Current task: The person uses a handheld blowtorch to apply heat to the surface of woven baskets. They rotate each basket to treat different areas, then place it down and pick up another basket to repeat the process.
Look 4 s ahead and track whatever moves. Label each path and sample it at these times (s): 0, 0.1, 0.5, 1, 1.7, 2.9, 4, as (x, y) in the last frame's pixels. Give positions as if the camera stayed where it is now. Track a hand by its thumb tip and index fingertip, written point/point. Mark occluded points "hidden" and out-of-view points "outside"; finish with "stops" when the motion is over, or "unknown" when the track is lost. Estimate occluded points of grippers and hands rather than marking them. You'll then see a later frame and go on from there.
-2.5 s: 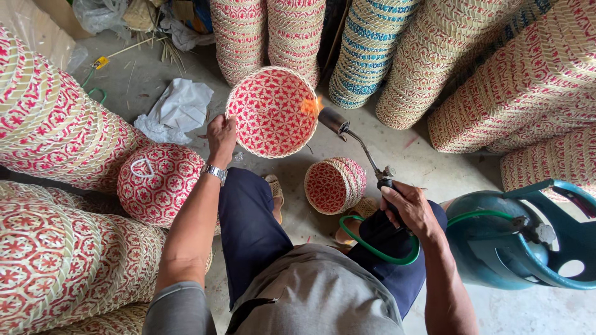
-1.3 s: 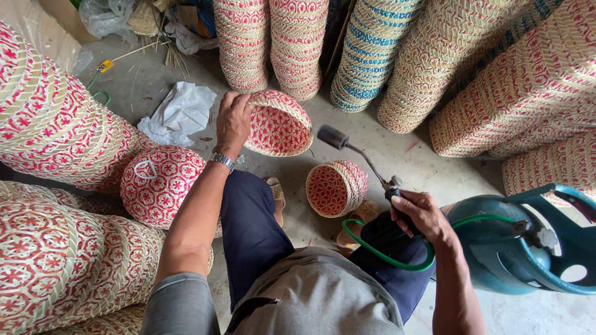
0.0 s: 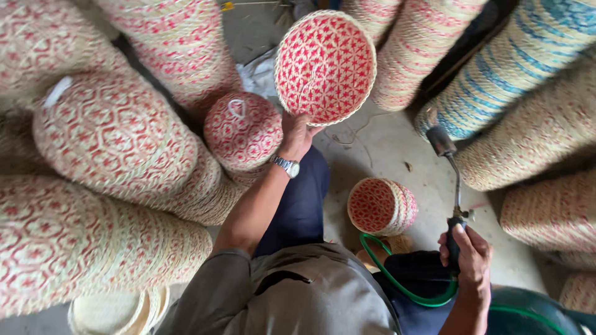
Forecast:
red patterned woven basket: (325, 68) (303, 62) (240, 82) (237, 126) (247, 126) (246, 130) (228, 134)
left hand: (309, 116)/(299, 98) (287, 107)/(266, 86) (221, 115)/(209, 90) (277, 168)/(268, 145) (463, 263)/(345, 277) (259, 115)/(238, 101) (297, 132)/(290, 111)
right hand: (459, 227)/(447, 226) (455, 228)/(445, 224) (452, 226)/(443, 222) (449, 229)/(440, 224) (448, 233)/(438, 227) (451, 235)/(444, 229) (461, 216)/(453, 215)

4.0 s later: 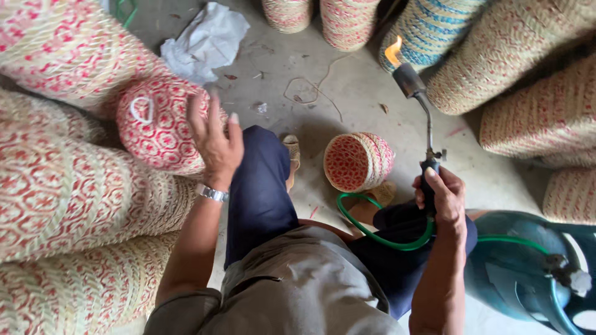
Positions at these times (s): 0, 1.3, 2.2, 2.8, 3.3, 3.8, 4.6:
gas blowtorch with green hose: (429, 140) (398, 134) (388, 149) (401, 132) (423, 147) (403, 135) (393, 138)
red patterned woven basket: (349, 163) (316, 179) (316, 171) (313, 158) (320, 152) (324, 162) (325, 154)
small red patterned woven basket: hidden hidden hidden (381, 182) (327, 168) stops
red patterned woven basket: hidden hidden hidden (349, 158) (355, 155) (362, 162) (362, 164)
left hand: (232, 120)/(215, 98) (337, 169)/(326, 167) (344, 169)/(337, 160) (343, 169)/(343, 164) (334, 164)/(332, 163) (350, 159)/(344, 164) (345, 161)/(347, 165)
right hand: (429, 170)/(421, 169) (399, 166)/(399, 176) (355, 178)/(379, 178) (358, 163)/(392, 164) (387, 177)/(402, 185) (355, 173)/(389, 175) (356, 171)/(378, 179)

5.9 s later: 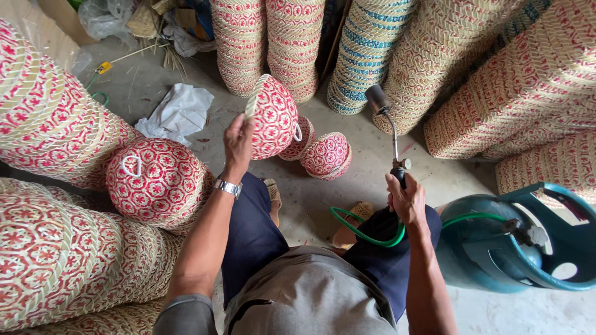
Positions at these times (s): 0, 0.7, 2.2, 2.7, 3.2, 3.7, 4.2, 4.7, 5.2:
gas blowtorch with green hose: (395, 149) (377, 159) (378, 155) (362, 152) (349, 155) (353, 160) (368, 163) (377, 162) (383, 158)
red patterned woven basket: (270, 117) (259, 110) (259, 91) (272, 97) (277, 111) (277, 95) (269, 89) (271, 88) (273, 98)
left hand: (249, 119)/(255, 123) (202, 98)/(216, 93) (208, 78)/(214, 100) (238, 85)/(240, 100) (256, 118)/(258, 121) (257, 107)/(263, 97) (226, 107)/(239, 97) (217, 97)/(225, 90) (239, 97)/(244, 96)
right hand: (388, 175)/(390, 187) (390, 188)/(396, 203) (388, 182)/(396, 198) (377, 180)/(385, 190) (359, 187)/(367, 182) (364, 194)/(372, 202) (375, 198)/(382, 211) (391, 193)/(395, 208) (393, 188)/(399, 202)

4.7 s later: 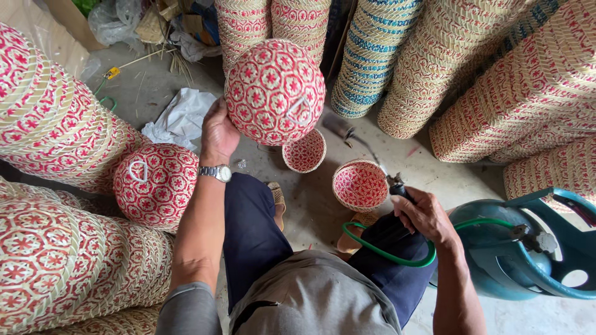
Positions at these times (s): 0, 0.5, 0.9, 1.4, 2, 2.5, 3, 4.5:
gas blowtorch with green hose: (380, 166) (386, 161) (388, 155) (378, 158) (376, 154) (345, 131) (384, 145) (322, 163)
red patterned woven basket: (275, 91) (277, 101) (271, 101) (285, 104) (263, 94) (297, 117) (323, 159) (311, 137)
left hand: (221, 101)/(229, 93) (243, 101)/(247, 99) (216, 103)/(224, 98) (257, 116)/(264, 112) (279, 145)/(282, 137) (303, 171)/(303, 162) (337, 212)/(336, 209) (285, 166)/(282, 155)
right hand: (394, 197)/(399, 212) (396, 192)/(402, 206) (401, 185)/(405, 199) (387, 190)/(391, 204) (388, 186)/(393, 197) (360, 162)/(365, 164) (358, 177)/(368, 184) (338, 189)/(343, 186)

